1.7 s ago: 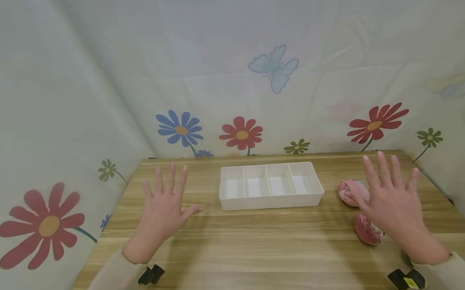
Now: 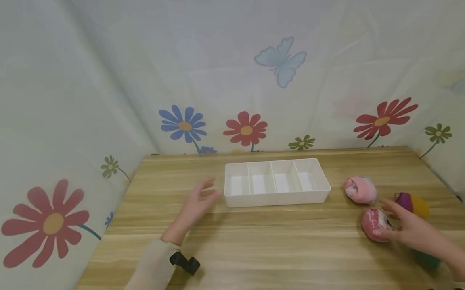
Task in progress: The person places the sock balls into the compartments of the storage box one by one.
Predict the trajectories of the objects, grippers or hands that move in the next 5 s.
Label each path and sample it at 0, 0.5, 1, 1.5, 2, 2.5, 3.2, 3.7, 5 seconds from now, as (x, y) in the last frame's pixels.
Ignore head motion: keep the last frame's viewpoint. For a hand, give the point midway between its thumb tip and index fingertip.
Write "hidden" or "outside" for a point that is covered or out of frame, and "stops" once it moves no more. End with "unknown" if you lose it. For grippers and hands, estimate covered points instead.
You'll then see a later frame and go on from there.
dark pink and white patterned sock ball: (376, 225) (375, 224) (376, 223) (373, 217) (368, 203) (352, 183) (333, 171) (324, 170) (310, 178)
left hand: (213, 183) (219, 185) stops
right hand: (368, 215) (359, 220) (360, 220) (358, 214) (352, 198) (337, 180) (319, 170) (311, 169) (300, 170)

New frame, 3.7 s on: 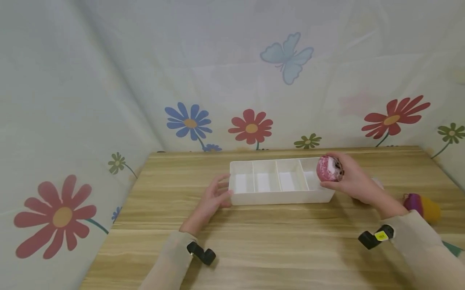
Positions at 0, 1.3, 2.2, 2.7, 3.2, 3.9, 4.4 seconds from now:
dark pink and white patterned sock ball: (330, 169) (316, 177) stops
right hand: (317, 168) (306, 169) (324, 169) (335, 169) (350, 169) (362, 178) (359, 184)

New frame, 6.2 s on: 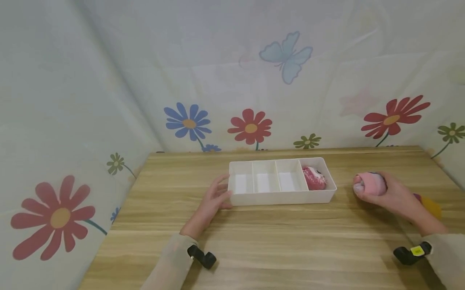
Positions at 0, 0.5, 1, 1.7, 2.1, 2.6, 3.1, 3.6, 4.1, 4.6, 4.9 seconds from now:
light pink sock ball: (370, 184) (367, 179) (361, 174) (351, 168) (343, 167) (330, 165) (319, 164) (310, 165) (301, 167) (297, 168) (289, 172)
right hand: (357, 182) (353, 177) (348, 172) (338, 167) (332, 164) (320, 163) (307, 163) (300, 162) (291, 165) (287, 167) (283, 168)

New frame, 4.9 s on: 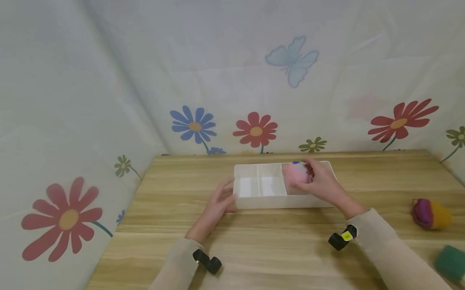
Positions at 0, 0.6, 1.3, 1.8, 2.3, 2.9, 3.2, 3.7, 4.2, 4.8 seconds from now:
right hand: (289, 171) (290, 169) (297, 168) (305, 169) (314, 171) (325, 173) (331, 175) (343, 178) (353, 181) (370, 184)

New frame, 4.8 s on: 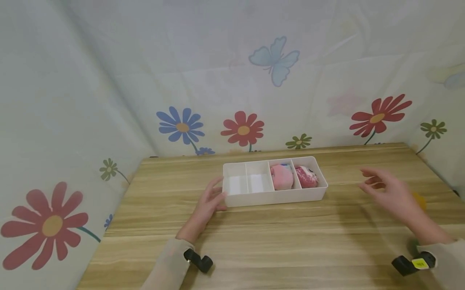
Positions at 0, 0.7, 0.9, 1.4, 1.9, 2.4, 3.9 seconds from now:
right hand: (352, 177) (380, 183) (388, 185) (402, 195) (410, 209) (412, 213) (415, 233)

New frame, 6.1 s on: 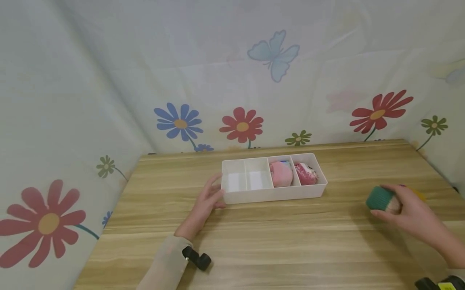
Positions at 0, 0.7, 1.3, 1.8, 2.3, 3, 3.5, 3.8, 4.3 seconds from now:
green and beige sock ball: (384, 201) (373, 194) (357, 184) (343, 179) (330, 177) (320, 175) (310, 173) (304, 171) (297, 170)
right hand: (367, 197) (358, 191) (344, 182) (331, 178) (317, 176) (307, 174) (298, 172) (293, 171) (286, 170)

